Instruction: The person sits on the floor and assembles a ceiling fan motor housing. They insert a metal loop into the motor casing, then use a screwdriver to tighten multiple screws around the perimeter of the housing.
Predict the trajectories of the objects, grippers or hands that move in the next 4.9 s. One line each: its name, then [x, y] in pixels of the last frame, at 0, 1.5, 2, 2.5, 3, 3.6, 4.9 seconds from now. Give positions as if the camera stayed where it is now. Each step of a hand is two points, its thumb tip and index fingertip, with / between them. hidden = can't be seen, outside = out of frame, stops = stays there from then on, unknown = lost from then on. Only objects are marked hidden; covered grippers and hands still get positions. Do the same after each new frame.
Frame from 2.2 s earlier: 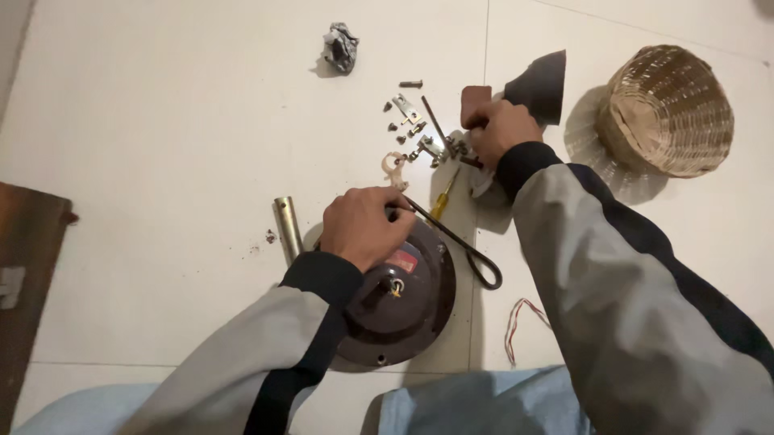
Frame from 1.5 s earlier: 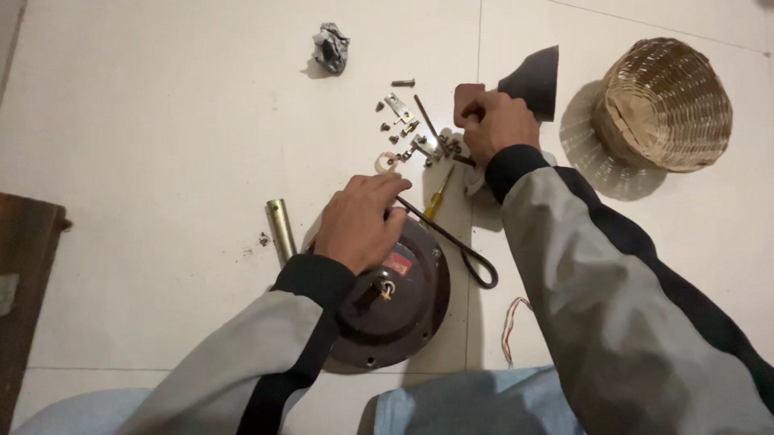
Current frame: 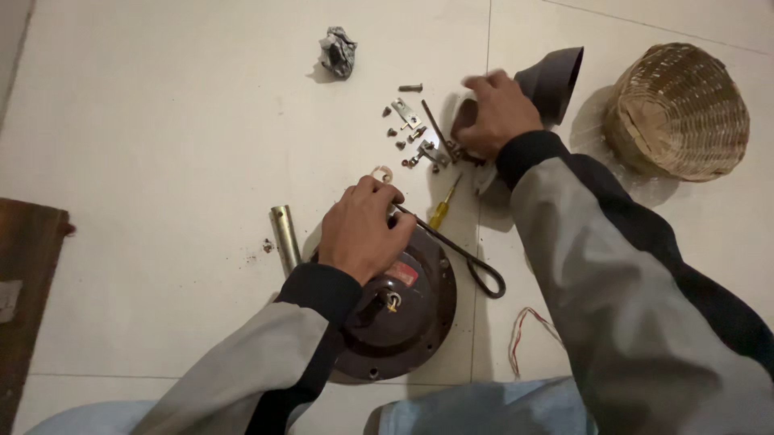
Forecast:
round dark brown fan motor housing: [385, 302] [382, 291] [385, 290] [380, 303] [375, 302] [361, 296] [383, 245]
reddish-brown rectangular pad: [466, 118] [467, 118] [467, 118] [459, 130] [504, 122] [499, 110] [499, 110]
grey cylindrical motor with brown band: [490, 181] [518, 187] [559, 202] [568, 207] [581, 213] stops
beige plastic ring piece: [382, 175] [353, 169] [354, 164] [357, 173] stops
left hand: [405, 214]/[395, 202] [395, 206]/[374, 187] [397, 204]/[385, 173] [397, 215]/[387, 205] [394, 213]/[384, 206] [374, 213]/[368, 212] [349, 180]/[344, 180]
right hand: [469, 129]/[465, 81] [448, 154]/[454, 140] [530, 148]/[522, 142] [477, 134]/[444, 96] [512, 133]/[509, 118] [493, 161]/[492, 131] [424, 185]/[423, 178]

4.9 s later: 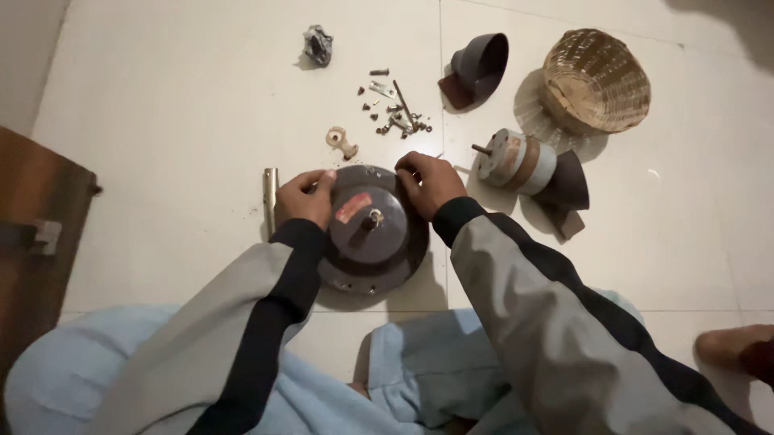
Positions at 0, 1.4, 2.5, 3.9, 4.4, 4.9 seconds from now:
round dark brown fan motor housing: [368, 230] [369, 185] [377, 188] [377, 189] [382, 186] [384, 183]
small metal screw: hidden [397, 201] [417, 216] [370, 247] stops
left hand: [333, 171]/[328, 173] [338, 196]/[338, 209] [375, 241]/[363, 240] [366, 236]/[364, 254] [369, 232]/[368, 247] [373, 226]/[369, 249]
right hand: [401, 172]/[400, 167] [400, 206]/[401, 193] [423, 222]/[423, 212] [379, 252]/[380, 241] [381, 247]/[385, 239] [378, 253]/[375, 245]

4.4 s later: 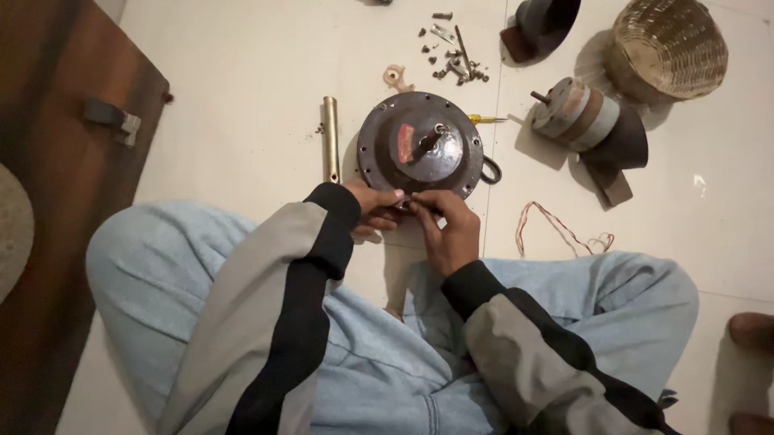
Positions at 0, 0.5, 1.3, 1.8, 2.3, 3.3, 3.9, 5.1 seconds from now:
round dark brown fan motor housing: [420, 149] [422, 147] [429, 143] stops
left hand: [402, 193]/[399, 209] [406, 188]/[399, 211] [409, 182]/[402, 205] [413, 175]/[401, 197] [415, 173]/[399, 200] [414, 177]/[404, 202] stops

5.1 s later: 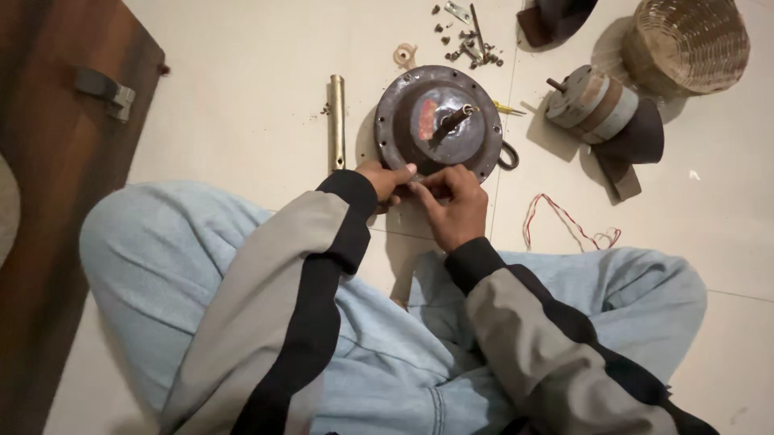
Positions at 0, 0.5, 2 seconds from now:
left hand: [414, 167]/[404, 192] [415, 166]/[403, 191] [419, 145]/[390, 160]
right hand: [414, 187]/[426, 183] [415, 186]/[426, 182] [422, 176]/[424, 164]

